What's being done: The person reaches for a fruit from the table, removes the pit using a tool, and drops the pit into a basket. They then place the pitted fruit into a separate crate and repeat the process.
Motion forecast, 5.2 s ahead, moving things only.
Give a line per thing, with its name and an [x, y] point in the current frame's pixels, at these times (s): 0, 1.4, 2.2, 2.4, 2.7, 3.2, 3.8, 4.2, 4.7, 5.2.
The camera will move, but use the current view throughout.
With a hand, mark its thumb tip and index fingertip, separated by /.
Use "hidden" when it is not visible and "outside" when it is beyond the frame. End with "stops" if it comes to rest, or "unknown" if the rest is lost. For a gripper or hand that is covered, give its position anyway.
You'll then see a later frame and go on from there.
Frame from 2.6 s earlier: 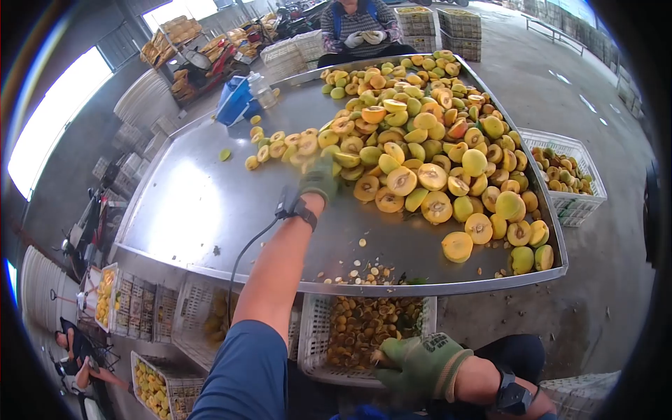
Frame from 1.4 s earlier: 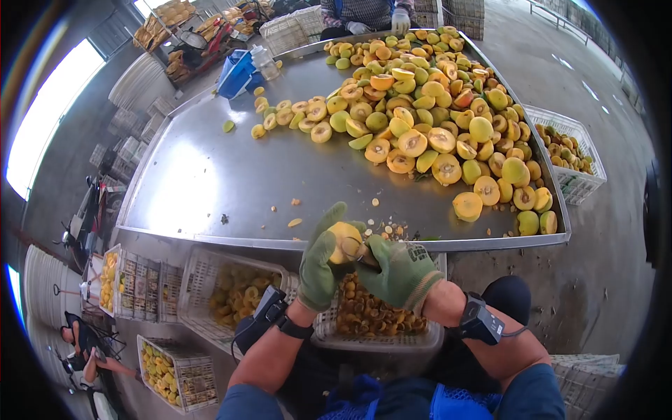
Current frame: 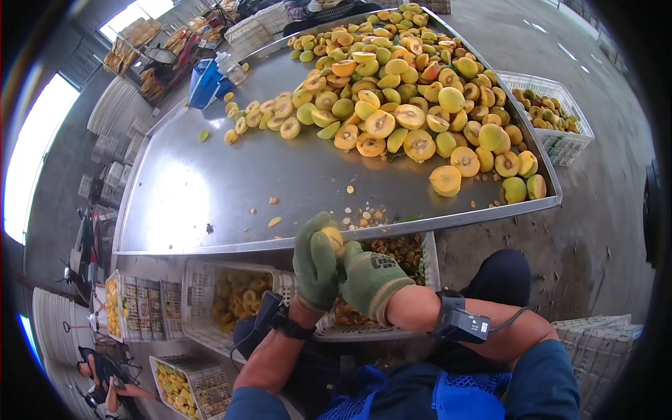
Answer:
metal pitting tool with wooden handle: hidden [358, 276] [342, 294] [350, 310] [364, 327] [362, 289] [368, 240] [362, 195] [363, 226] [359, 248]
yellow peach half: [331, 241] [337, 257] [332, 276] [293, 269] [251, 295] hidden hidden hidden hidden hidden
yellow peach half: [290, 128] [290, 128] [290, 128] [290, 128] [290, 128] [290, 128] [291, 136] [322, 199] [327, 236] [343, 243]
left hand: [319, 239]/[321, 220] [338, 255]/[344, 229] [312, 273]/[339, 247] [259, 248]/[303, 236] [249, 287]/[255, 276] [278, 132]/[269, 135] [294, 138]/[291, 133] [316, 205]/[329, 191] [303, 214]/[343, 220] [329, 228]/[346, 217]
right hand: [340, 276]/[347, 263] [364, 302]/[382, 306] [347, 312]/[342, 329] [353, 330]/[361, 343] [363, 346]/[374, 336] [369, 309]/[371, 290] [367, 252]/[369, 232] [350, 208]/[351, 195] [358, 237]/[368, 229] [357, 260]/[365, 249]

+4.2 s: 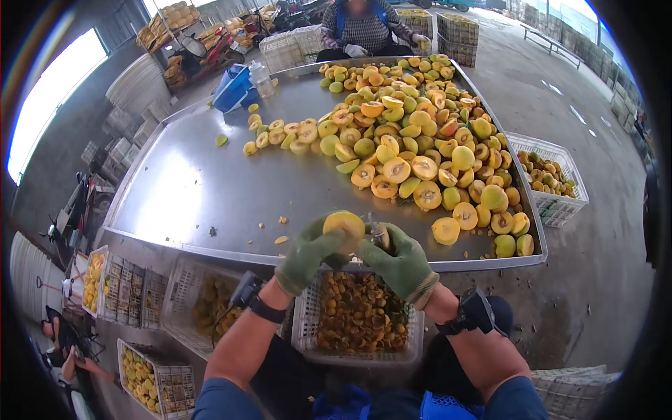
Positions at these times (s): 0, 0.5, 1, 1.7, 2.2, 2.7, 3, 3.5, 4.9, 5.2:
metal pitting tool with wooden handle: [378, 233] [375, 259] [365, 278] [359, 281] [355, 284] [368, 289] [365, 290] [362, 289] [378, 303] [394, 274]
yellow peach half: [343, 230] [341, 263] [354, 272] [355, 271] [354, 268] [363, 274] [364, 277] [348, 274] hidden hidden
left hand: [338, 234]/[349, 223] [325, 240]/[356, 251] [345, 256]/[359, 249] [343, 258]/[352, 252] [340, 260]/[345, 244] [351, 272]/[360, 253] [357, 266]/[370, 258] [353, 274]/[363, 253] [344, 162]/[331, 167] [357, 168]/[350, 159]
right hand: [367, 242]/[368, 231] [369, 268]/[378, 262] [362, 288]/[370, 280] [358, 300]/[366, 287] [353, 299]/[351, 293] [364, 306]/[362, 316] [359, 311]/[363, 316] [355, 305]/[359, 320] [377, 312]/[388, 306] [390, 282]/[401, 279]

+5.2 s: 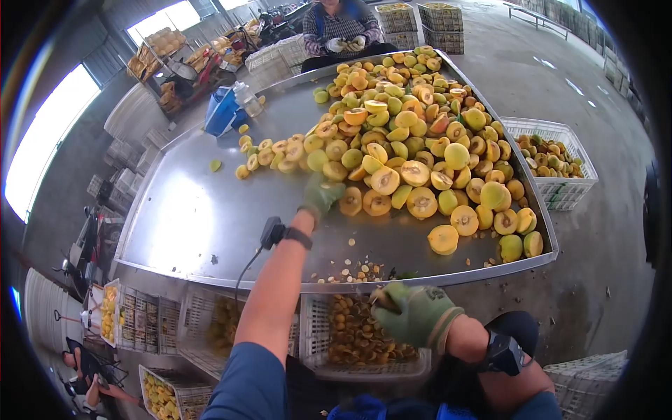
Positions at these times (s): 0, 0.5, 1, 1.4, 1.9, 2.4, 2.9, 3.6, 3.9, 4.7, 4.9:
metal pitting tool with wooden handle: [381, 299] [364, 263] [348, 293] [349, 303] [348, 305] [348, 307] [346, 308] [347, 304] [352, 303] [352, 302] [347, 307]
green-skinned peach half: [332, 188] [339, 272] [324, 286] [337, 294] [340, 296] [336, 295] [333, 296] [333, 293] [343, 291] stops
left hand: [344, 183]/[336, 174] [346, 291]/[341, 253] [303, 266]/[334, 268] [336, 297]/[341, 281] [332, 289]/[343, 285] [317, 286]/[332, 276] [316, 287]/[331, 275] [312, 283]/[333, 267] [326, 274]/[348, 271] stops
right hand: [377, 309]/[390, 303] [356, 275]/[359, 262] [348, 302]/[355, 292] [346, 310]/[359, 303] [358, 321]/[359, 306] [341, 324]/[342, 320] [341, 328]/[339, 329] [337, 318]/[336, 319] [345, 320]/[343, 319] [346, 322]/[343, 322] [342, 323]/[348, 328]

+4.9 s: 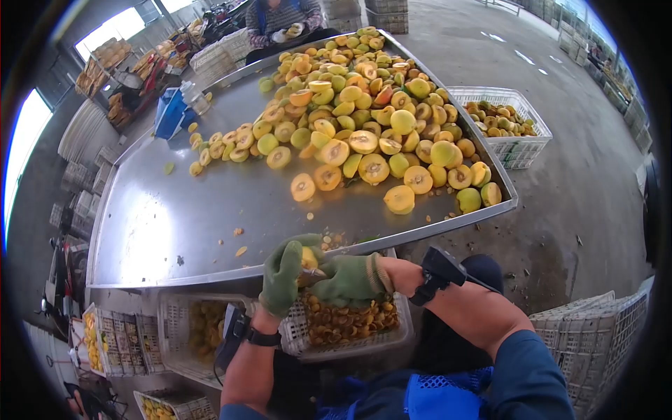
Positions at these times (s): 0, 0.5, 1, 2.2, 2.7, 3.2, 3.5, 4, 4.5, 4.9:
metal pitting tool with wooden handle: [315, 274] [304, 286] [319, 310] [340, 230] [316, 251] hidden hidden hidden hidden [317, 259]
green-skinned peach half: [308, 260] [301, 270] [272, 271] hidden hidden hidden hidden hidden hidden hidden
orange peach half: [302, 187] [302, 187] [302, 187] [304, 218] [306, 241] [312, 245] [314, 247] [310, 253] [300, 252] [296, 253]
left hand: [292, 242]/[313, 238] [282, 251]/[309, 245] [241, 255]/[275, 242] [292, 202]/[299, 213] [278, 228]/[299, 217] [300, 239]/[309, 232] [300, 238]/[311, 231] [294, 238]/[303, 237] [276, 240]/[293, 232] [270, 244]/[285, 227]
right hand: [314, 291]/[321, 297] [310, 297]/[322, 309] [322, 326]/[338, 345] [334, 246]/[342, 256] [314, 260]/[324, 252] [325, 266]/[333, 257] [331, 268]/[334, 255] [323, 279]/[325, 268] [316, 277]/[321, 263] [316, 271]/[325, 267]

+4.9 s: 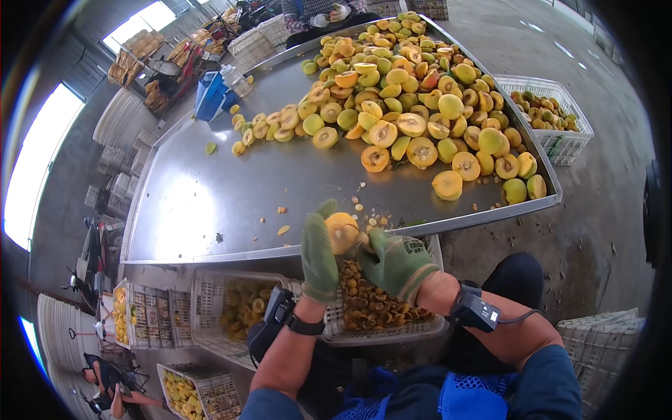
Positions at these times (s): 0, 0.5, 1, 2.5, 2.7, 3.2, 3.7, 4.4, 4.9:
metal pitting tool with wooden handle: [362, 240] hidden hidden [355, 276] [373, 296] [383, 293] [389, 213] [362, 240] [369, 244]
orange peach half: [341, 233] [357, 231] [352, 233] [321, 243] [299, 254] hidden hidden hidden hidden
yellow-green peach half: [324, 138] [324, 138] [324, 138] [324, 138] [324, 138] [324, 138] [337, 169] [349, 231] [360, 230]
left hand: [315, 222]/[331, 206] [337, 222]/[347, 214] [329, 225]/[337, 213] [290, 222]/[329, 208] [294, 262]/[294, 224] [303, 171]/[292, 165] [342, 162]/[345, 164] [335, 225]/[349, 209] [349, 223]/[361, 211]
right hand: [361, 252]/[370, 249] [362, 259]/[368, 251] [350, 270]/[350, 262] [363, 300]/[374, 318] [371, 312]/[389, 306] [380, 301]/[398, 294] [384, 227]/[395, 228] [361, 251]/[376, 246] [367, 258]/[377, 246]

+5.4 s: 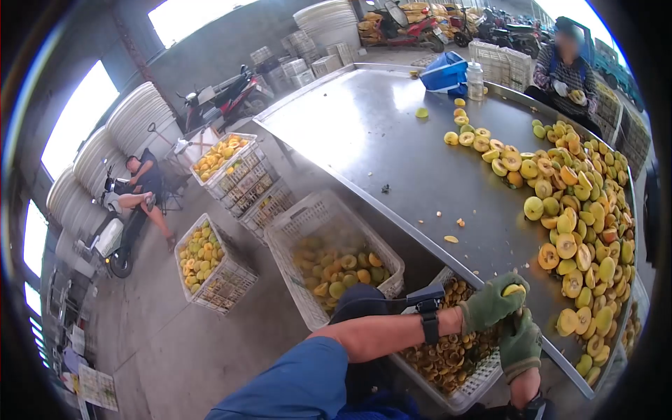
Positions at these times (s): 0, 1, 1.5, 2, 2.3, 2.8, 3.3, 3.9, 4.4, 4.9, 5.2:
metal pitting tool with wooden handle: [518, 313] [513, 315] [503, 311] [507, 311] [507, 314] [499, 316] [513, 319] [510, 326] [502, 321] stops
yellow-green peach half: [513, 293] [524, 308] [523, 299] [525, 302] [525, 308] [526, 307] [512, 300] [522, 319] [526, 313] stops
left hand: [520, 295]/[524, 287] [519, 293]/[523, 297] [516, 287]/[521, 282] [517, 285]/[521, 281] [518, 296]/[520, 289] [517, 290]/[519, 285] [505, 267]/[515, 275] [519, 300]/[522, 300] [519, 300]/[523, 294] [520, 297]/[522, 291] [517, 302]/[523, 293]
right hand: [507, 319]/[513, 316] [508, 324]/[516, 319] [495, 319]/[495, 314] [499, 323]/[505, 318] [500, 325]/[507, 320] [488, 325]/[484, 322] [505, 326]/[510, 321] [503, 337]/[509, 332] [494, 333]/[496, 331] [497, 330]/[501, 324] [491, 332]/[491, 327]

